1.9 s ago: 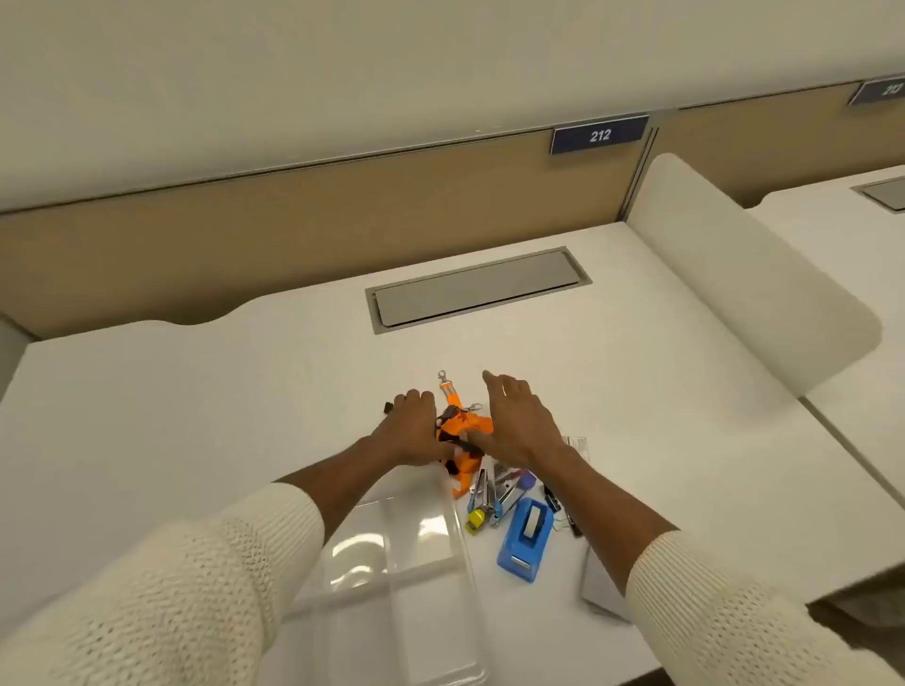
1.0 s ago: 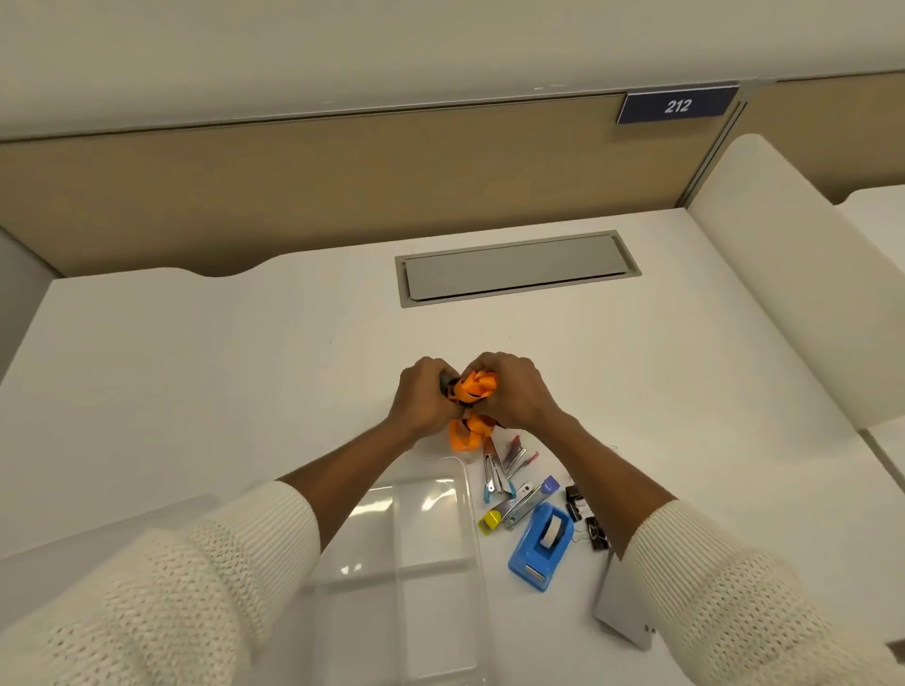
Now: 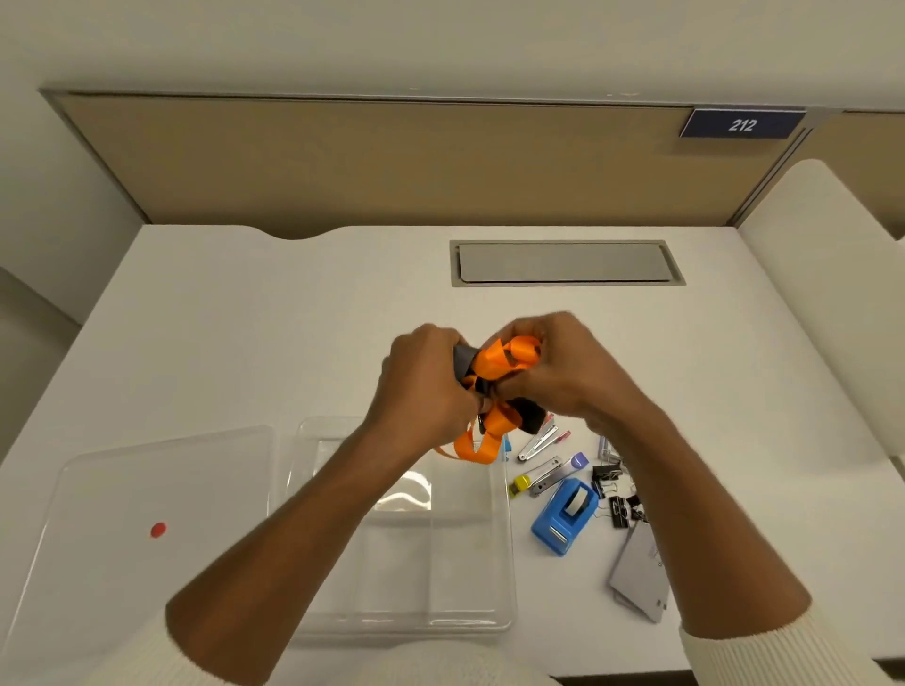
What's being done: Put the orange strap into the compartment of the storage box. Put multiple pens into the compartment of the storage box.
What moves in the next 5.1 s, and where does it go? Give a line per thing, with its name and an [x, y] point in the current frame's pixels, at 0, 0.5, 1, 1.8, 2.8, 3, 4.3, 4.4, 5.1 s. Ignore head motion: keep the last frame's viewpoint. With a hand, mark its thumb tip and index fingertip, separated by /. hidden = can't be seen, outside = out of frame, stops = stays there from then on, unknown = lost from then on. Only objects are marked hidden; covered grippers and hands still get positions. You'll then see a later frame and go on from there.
orange strap with black buckles: [495, 392] [477, 455] [468, 462] [488, 474] [470, 462] [483, 473] [467, 473] stops
yellow-tipped metal stapler: [534, 475] [534, 475] [534, 475] [534, 475] [534, 475] [534, 475] [544, 432] [568, 419] [635, 402]
purple-tipped metal stapler: [560, 472] [560, 472] [560, 472] [560, 472] [560, 472] [560, 469] [559, 447] [572, 431] [636, 448]
pink-tipped metal stapler: [543, 440] [543, 440] [543, 440] [543, 440] [543, 440] [543, 440] [543, 440] [543, 440] [563, 412]
blue-tipped metal stapler: [506, 446] [506, 446] [506, 446] [506, 446] [506, 446] [506, 446] [529, 373] [540, 379] [541, 365]
left hand: [484, 394]/[474, 366] [474, 476]/[468, 442] [453, 474]/[461, 474] [440, 486]/[461, 464] [446, 490]/[458, 479] [448, 492]/[455, 477] [524, 378]/[514, 371] [538, 386]/[527, 384] [553, 415]/[550, 403]
right hand: [494, 391]/[489, 349] [471, 467]/[470, 428] [463, 482]/[456, 470] [509, 503]/[507, 424] [475, 465]/[465, 459] [537, 444]/[524, 435] [553, 459]/[546, 430] [567, 442]/[562, 416] [627, 411]/[633, 402]

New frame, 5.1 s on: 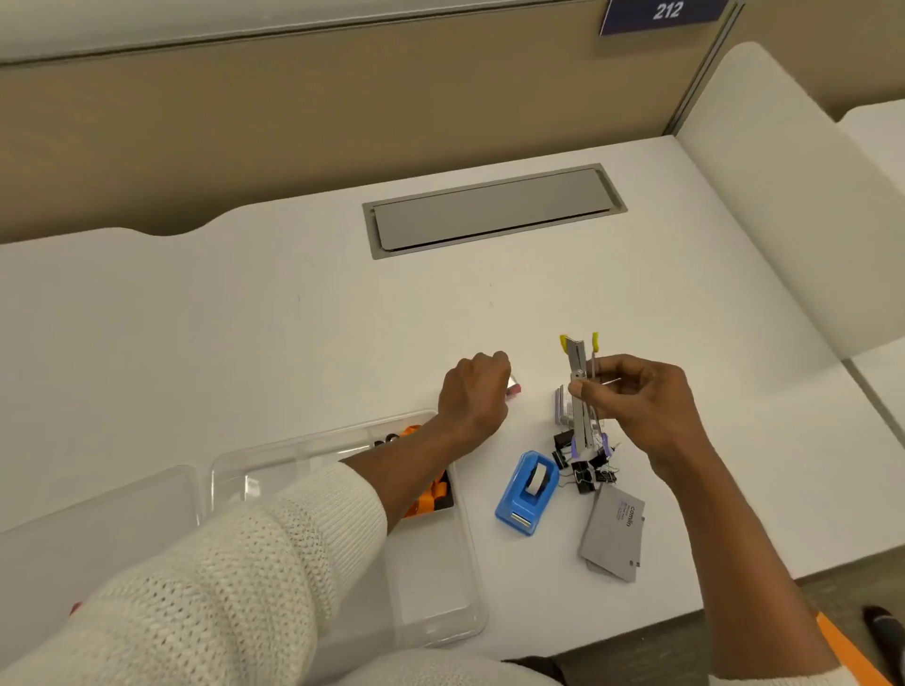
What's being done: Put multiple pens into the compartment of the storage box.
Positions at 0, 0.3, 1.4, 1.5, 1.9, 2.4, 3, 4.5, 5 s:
yellow-tipped metal stapler: [577, 376] [552, 405] [399, 567] [394, 573] stops
purple-tipped metal stapler: [584, 427] [565, 462] [437, 622] [444, 621] [421, 581] [411, 565] [410, 580] stops
pink-tipped metal stapler: [509, 388] [474, 346] [302, 573] [301, 576] [304, 571] [321, 558] [342, 561] [422, 570] [422, 570]
blue-tipped metal stapler: [467, 351] [464, 345] [264, 601] [262, 603] [260, 600] [275, 586] [296, 591] [337, 590] [399, 587]
left hand: [501, 389]/[496, 376] [483, 356]/[459, 342] [316, 555]/[286, 544] [313, 559]/[284, 547] [315, 555]/[282, 546] [322, 547]/[295, 533] [343, 555]/[310, 544] [347, 561]/[335, 552] [402, 593]/[401, 597]
right hand: [571, 384]/[578, 370] [555, 416]/[561, 399] [397, 575]/[416, 562] [408, 580]/[416, 569] [418, 535]/[426, 512] [420, 572]/[434, 574] [419, 589]/[423, 545] [419, 608]/[427, 595] [412, 581]/[426, 553]

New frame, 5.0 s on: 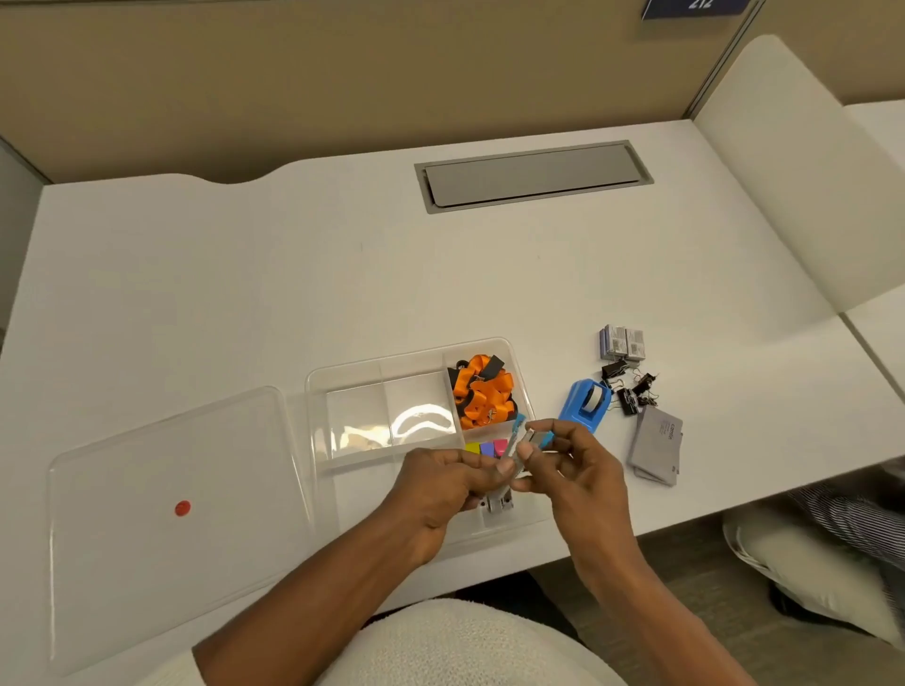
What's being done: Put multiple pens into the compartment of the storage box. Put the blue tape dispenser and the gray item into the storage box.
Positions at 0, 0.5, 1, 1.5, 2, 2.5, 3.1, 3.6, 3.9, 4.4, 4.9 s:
blue tape dispenser: [584, 407] [584, 407] [584, 407] [584, 407] [584, 407] [602, 405] [629, 400] [378, 382] [359, 389] [370, 399] [370, 416]
flat gray cards: [656, 444] [656, 444] [656, 444] [656, 444] [656, 444] [654, 443] [671, 448] [490, 398] [432, 393] [413, 400] [408, 411]
left hand: [511, 461]/[505, 468] [476, 444]/[448, 423] [479, 449]/[449, 426] [475, 462]/[446, 441] [531, 427]/[505, 421] [614, 425]/[587, 386] [635, 413]/[604, 384] [380, 391]/[340, 372] [366, 399]/[327, 374] [373, 413]/[353, 399] [372, 416]/[346, 402]
right hand: [525, 446]/[532, 427] [514, 454]/[532, 434] [515, 467]/[524, 443] [507, 458]/[514, 427] [640, 437]/[650, 433] [652, 436]/[694, 446] [667, 446]/[688, 439] [480, 404]/[510, 375] [418, 398]/[450, 367] [404, 405]/[427, 369] [412, 419]/[416, 389]

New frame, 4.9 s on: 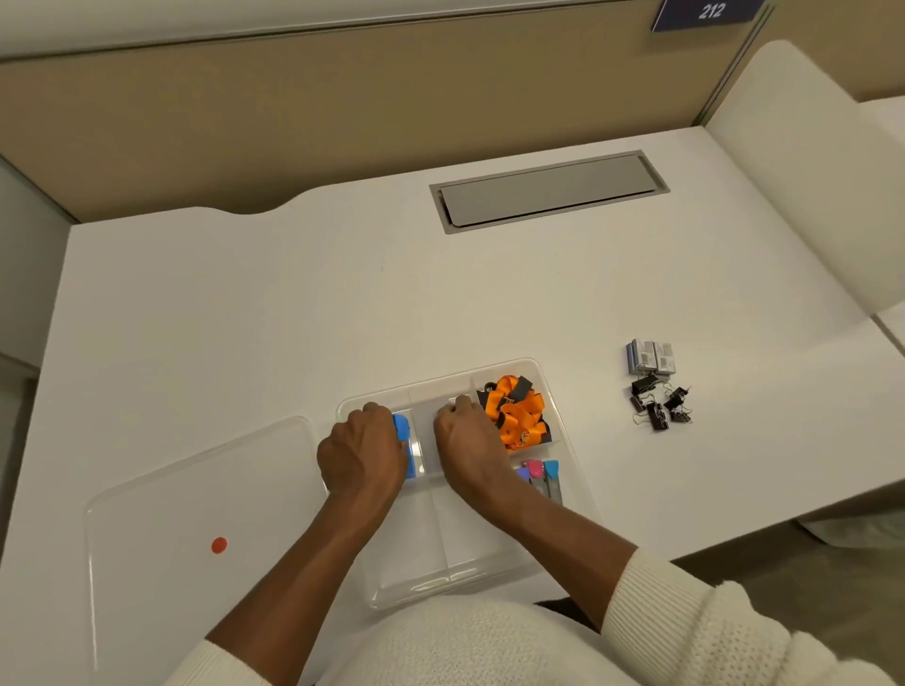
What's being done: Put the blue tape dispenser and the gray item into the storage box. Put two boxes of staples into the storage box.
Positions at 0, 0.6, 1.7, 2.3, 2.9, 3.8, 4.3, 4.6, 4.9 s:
small box of staples: [641, 356] [641, 356] [618, 321] [459, 429] [489, 537] [488, 546] stops
small box of staples: [665, 358] [665, 358] [648, 315] [522, 412] [502, 438] [471, 525] [482, 525] [489, 525] [489, 525]
left hand: [402, 446]/[375, 432] [591, 373]/[563, 377] [635, 319]/[620, 327] [473, 428]/[453, 422] [481, 540]/[478, 522] [345, 521]/[339, 519] [349, 528]/[341, 523] [379, 502]/[346, 502] [552, 428]/[534, 403]
right hand: [442, 447]/[444, 415] [665, 370]/[667, 366] [642, 329]/[651, 315] [531, 429]/[525, 397] [501, 453]/[506, 419] [469, 521]/[458, 503] [482, 530]/[462, 501] [499, 476]/[473, 451] [626, 408]/[664, 369]

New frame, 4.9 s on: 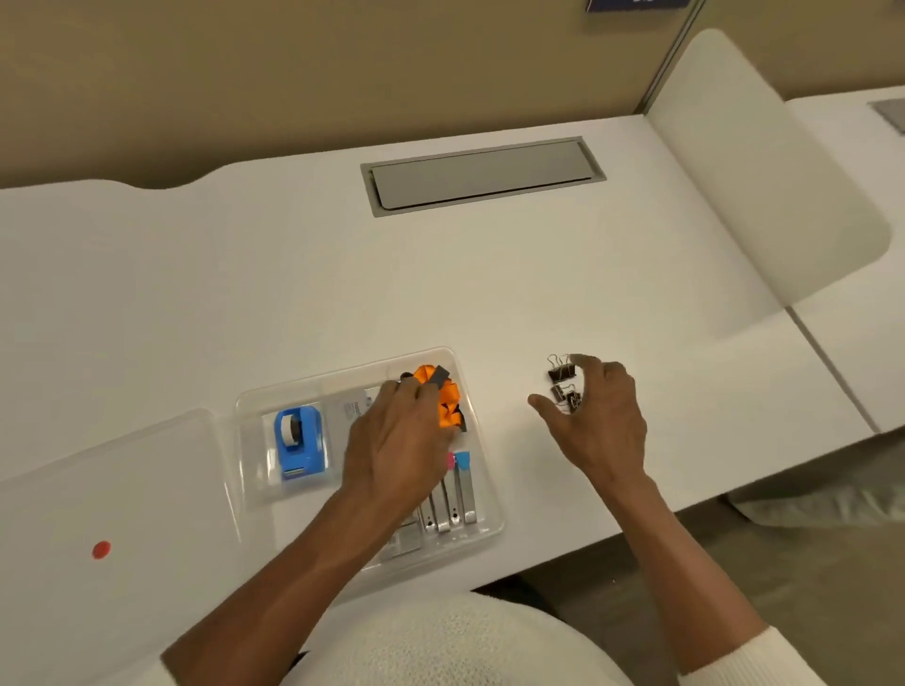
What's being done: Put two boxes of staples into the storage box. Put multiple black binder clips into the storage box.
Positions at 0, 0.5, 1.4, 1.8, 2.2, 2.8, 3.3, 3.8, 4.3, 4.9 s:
bunch of black binder clips: [560, 378] [563, 394] [575, 404] [578, 415] [584, 425] [572, 414] [543, 376] [300, 528] [288, 563] [295, 556]
bunch of black binder clips: [574, 402] [584, 396] [624, 395] [615, 397] [618, 410] [612, 403] [594, 382] [402, 457] [326, 514] [319, 528]
left hand: [453, 421]/[437, 396] [551, 408]/[573, 360] [566, 399]/[564, 391] [562, 396]/[558, 404] [580, 427]/[562, 414] [543, 407]/[558, 401] [544, 386]/[546, 364] [311, 538]/[303, 511] [283, 574]/[281, 536] [244, 577]/[225, 577]
right hand: [534, 400]/[574, 360] [567, 406]/[586, 380] [615, 409]/[618, 391] [606, 414]/[610, 395] [611, 425]/[612, 408] [602, 418]/[606, 395] [583, 397]/[589, 375] [386, 492]/[380, 456] [293, 556]/[283, 524] [303, 520]/[269, 521]

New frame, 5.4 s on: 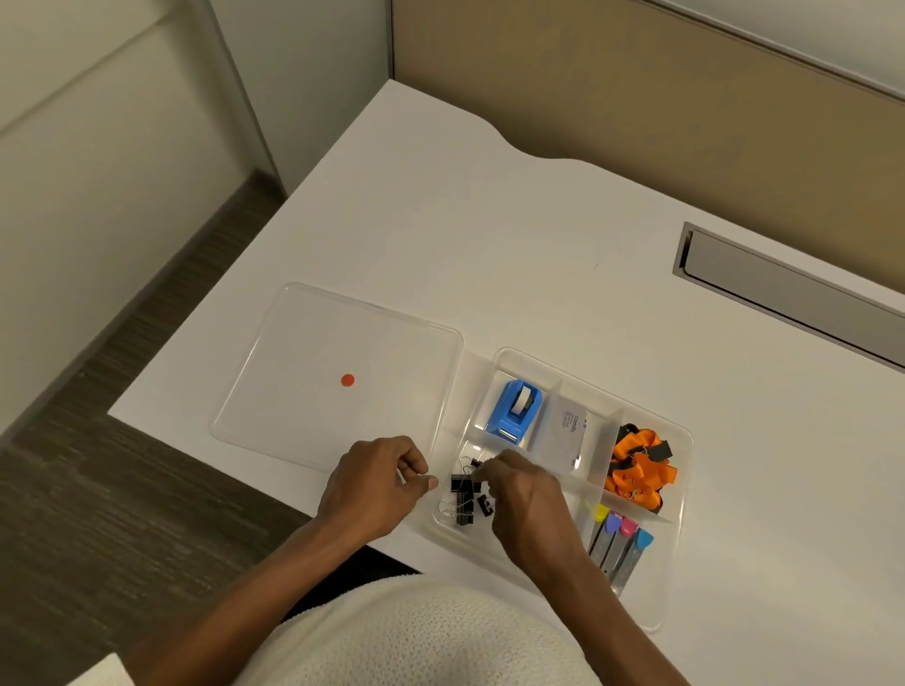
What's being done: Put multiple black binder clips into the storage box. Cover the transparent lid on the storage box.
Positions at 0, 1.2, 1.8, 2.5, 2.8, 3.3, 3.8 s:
transparent lid with red dot: [348, 380] [342, 378] [362, 344] [566, 477] stops
left hand: [438, 476]/[422, 472] [303, 362]/[248, 346] [302, 316]/[249, 307] [500, 464]/[467, 416] [503, 472]/[471, 425] [553, 463]/[519, 369] [552, 461]/[525, 370]
right hand: [494, 497]/[470, 473] [365, 395]/[419, 366] [400, 351]/[461, 323] [615, 517]/[675, 490] [623, 526]/[663, 500] [612, 486]/[681, 446] [600, 488]/[669, 446]

